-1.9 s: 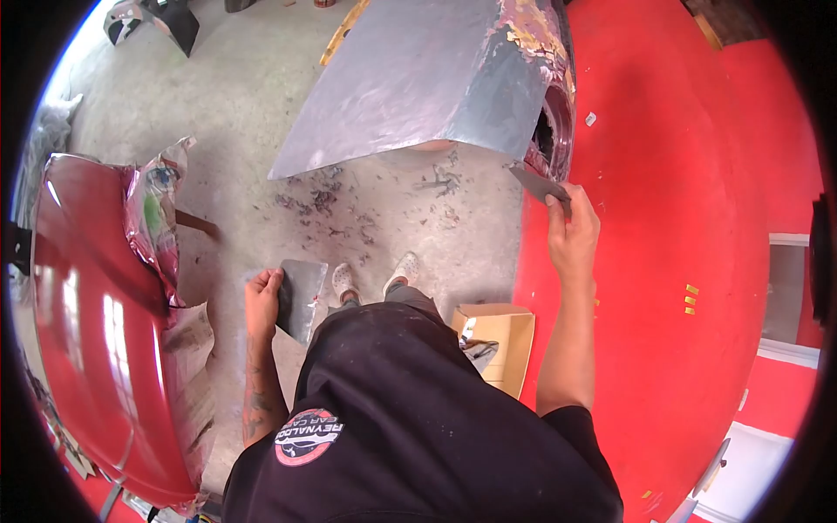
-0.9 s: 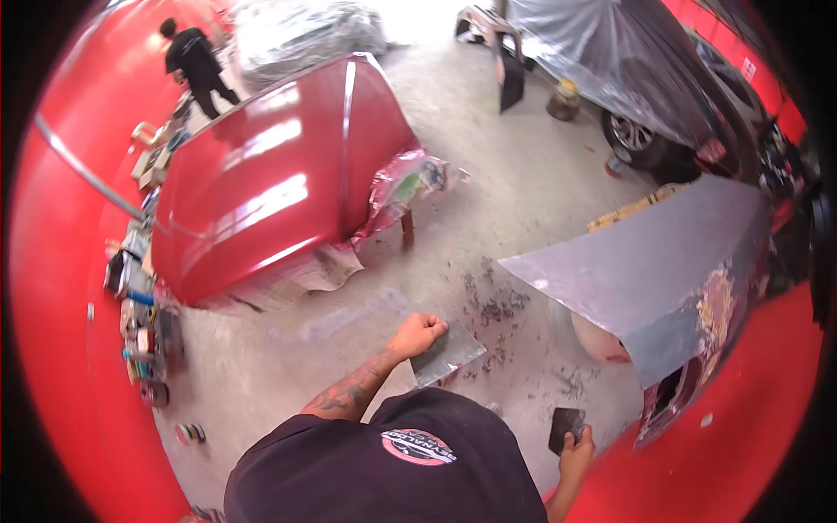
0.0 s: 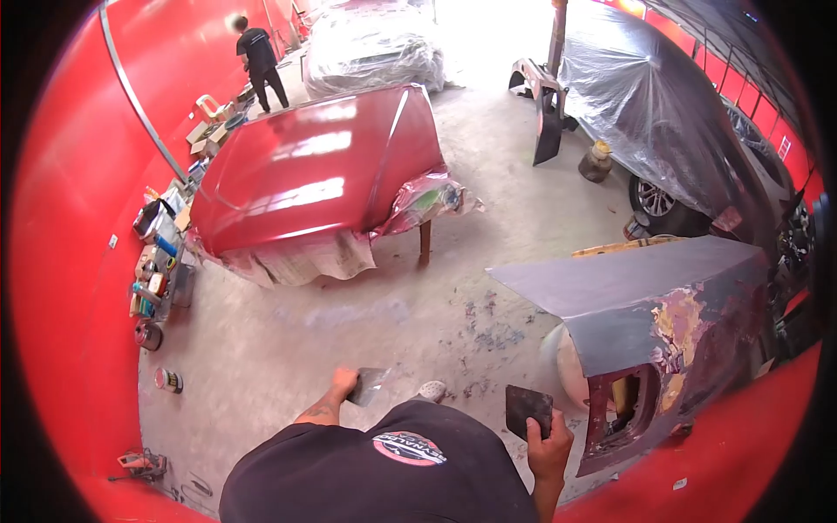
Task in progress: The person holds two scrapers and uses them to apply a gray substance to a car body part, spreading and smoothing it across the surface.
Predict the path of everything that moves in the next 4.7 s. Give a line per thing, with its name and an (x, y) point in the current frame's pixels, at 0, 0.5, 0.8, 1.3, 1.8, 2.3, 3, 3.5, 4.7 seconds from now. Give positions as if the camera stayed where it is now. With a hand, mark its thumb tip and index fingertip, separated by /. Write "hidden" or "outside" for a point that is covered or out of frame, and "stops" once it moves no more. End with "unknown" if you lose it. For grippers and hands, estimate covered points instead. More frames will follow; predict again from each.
flat metal scraper: (368, 386) (380, 384) (381, 392) stops
left hand: (355, 375)/(356, 376) (374, 367)/(371, 370) (373, 374)/(371, 379) (370, 376)/(367, 380) (373, 373)/(370, 378) stops

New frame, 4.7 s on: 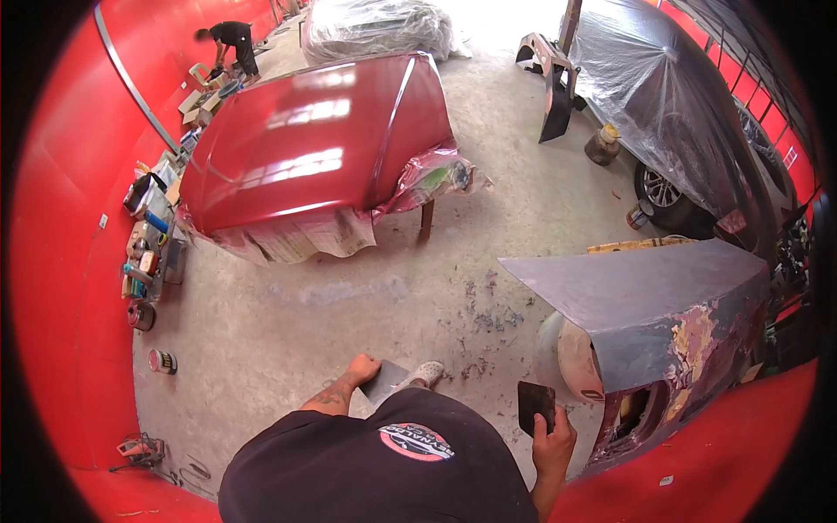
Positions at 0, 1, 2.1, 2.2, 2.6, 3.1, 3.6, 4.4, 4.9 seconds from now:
flat metal scraper: (385, 382) (385, 379) (373, 373) stops
flat metal scraper: (536, 408) (533, 404) (692, 328) (697, 324) (689, 315) (686, 311) (687, 310) (680, 314) (699, 312)
right hand: (541, 415)/(549, 407) (537, 410)/(547, 401) (698, 324)/(701, 305) (701, 320)/(705, 302) (697, 302)/(700, 285) (692, 303)/(692, 287) (690, 307)/(687, 288) (682, 312)/(686, 289) (699, 308)/(706, 293)

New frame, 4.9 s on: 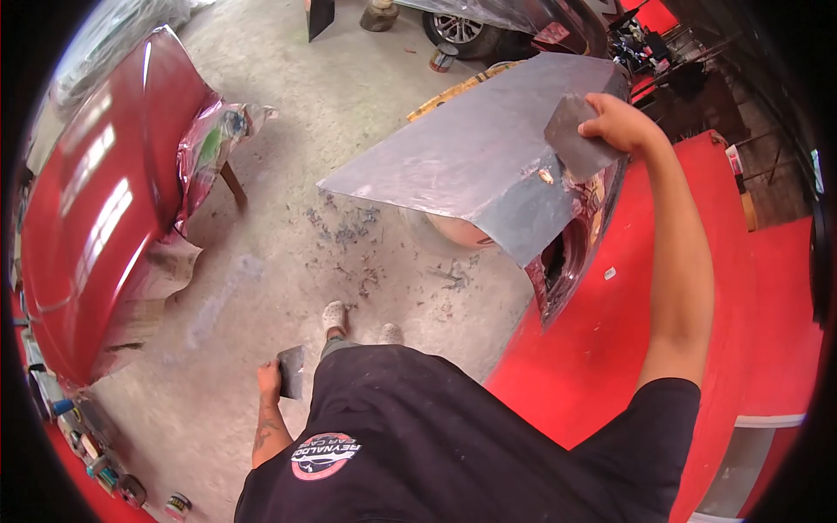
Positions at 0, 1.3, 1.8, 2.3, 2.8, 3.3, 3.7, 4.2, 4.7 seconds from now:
flat metal scraper: (582, 137) (577, 135) (551, 144) (558, 136) (564, 129) (565, 125) (557, 135) (568, 131) (571, 132)
right hand: (582, 134)/(580, 114) (577, 129)/(572, 111) (551, 141)/(545, 117) (561, 133)/(553, 111) (562, 126)/(554, 108) (565, 122)/(556, 103) (559, 132)/(551, 112) (567, 128)/(560, 105) (574, 126)/(566, 104)

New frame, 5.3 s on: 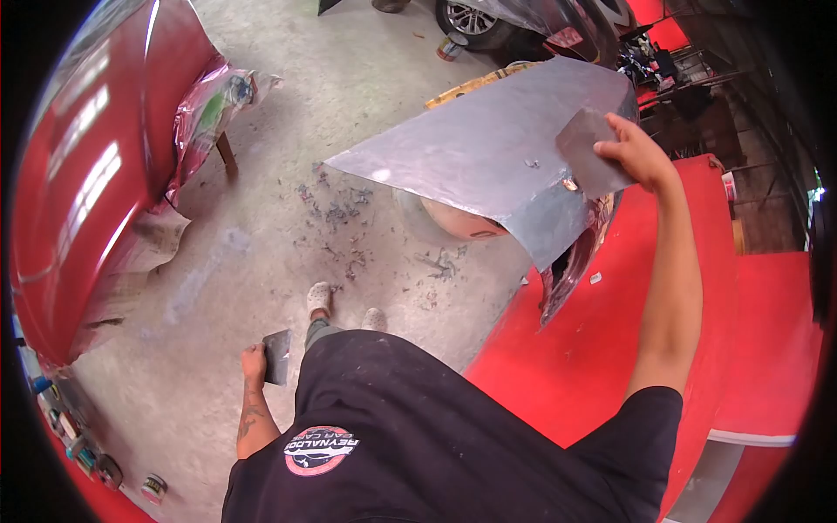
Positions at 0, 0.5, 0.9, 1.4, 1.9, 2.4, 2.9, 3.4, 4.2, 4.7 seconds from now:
flat metal scraper: (594, 153) (597, 150) (577, 160) (603, 147) (597, 172) (582, 186) (582, 181) (587, 171) (587, 151) (585, 147)
right hand: (596, 151)/(592, 122) (600, 150)/(596, 123) (589, 153)/(581, 127) (607, 142)/(602, 119) (605, 168)/(602, 143) (598, 175)/(594, 149) (594, 171)/(590, 144) (597, 161)/(593, 136) (591, 146)/(584, 130) (588, 141)/(582, 123)

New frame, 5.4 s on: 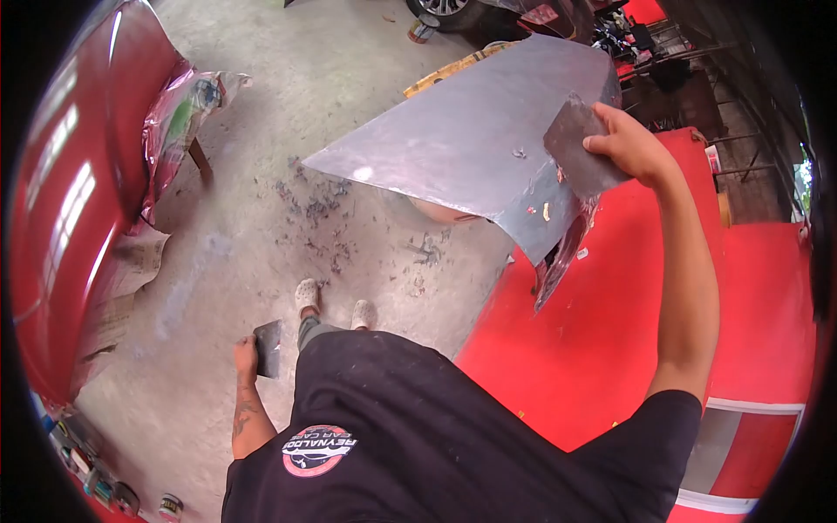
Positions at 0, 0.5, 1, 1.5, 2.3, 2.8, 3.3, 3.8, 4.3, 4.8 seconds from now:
flat metal scraper: (268, 349) (261, 355) (244, 347) (327, 402) (335, 409) (338, 409) (325, 406) (329, 407) (325, 423) (334, 417)
flat metal scraper: (585, 146) (640, 164) (606, 256) (605, 220) (601, 222) (595, 217) (599, 225) (582, 199) (603, 218) (607, 224)
left hand: (252, 336)/(255, 343) (249, 344)/(252, 351) (233, 336)/(234, 341) (314, 397)/(318, 401) (323, 404)/(325, 407) (325, 402)/(328, 407) (313, 399)/(316, 400) (316, 403)/(320, 403) (314, 421)/(314, 421) (324, 413)/(324, 414)
right hand: (590, 143)/(581, 121) (648, 165)/(642, 143) (614, 256)/(618, 246) (612, 225)/(616, 211) (607, 225)/(611, 212) (604, 217)/(606, 202) (606, 225)/(611, 207) (589, 200)/(593, 175) (609, 217)/(616, 204) (614, 223)/(615, 208)

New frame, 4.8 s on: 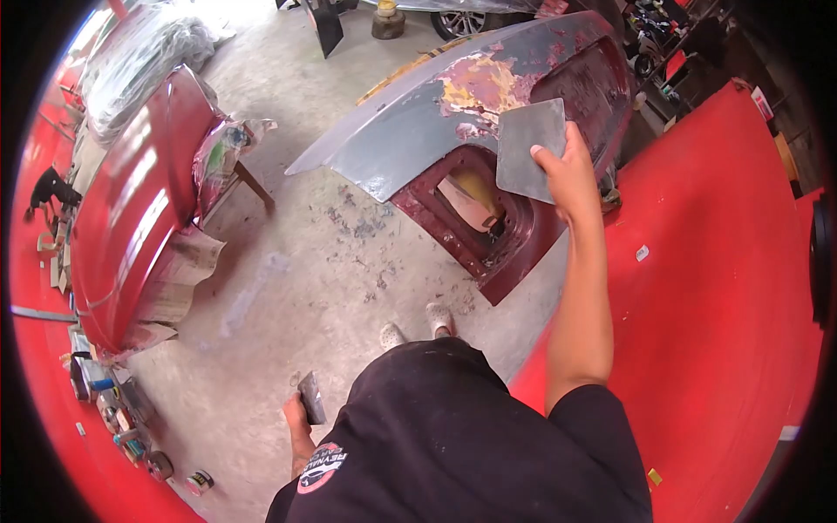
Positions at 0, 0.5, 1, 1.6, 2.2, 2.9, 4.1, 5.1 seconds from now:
flat metal scraper: (311, 399) (322, 385) (328, 386) (327, 392) (327, 388) (335, 356) (436, 309) (444, 310)
flat metal scraper: (531, 149) (511, 128) (517, 141) (509, 143) (500, 147) (469, 133) (555, 166) (503, 147)
left hand: (300, 390)/(305, 394) (308, 376)/(314, 382) (313, 379)/(320, 383) (313, 384)/(321, 387) (312, 380)/(320, 385) (319, 342)/(327, 345) (432, 262)/(414, 290) (439, 263)/(418, 293)
right hand: (534, 143)/(539, 126) (523, 126)/(533, 109) (522, 135)/(528, 116) (510, 132)/(520, 110) (507, 137)/(514, 120) (477, 124)/(492, 103) (563, 159)/(574, 150) (524, 162)/(490, 138)

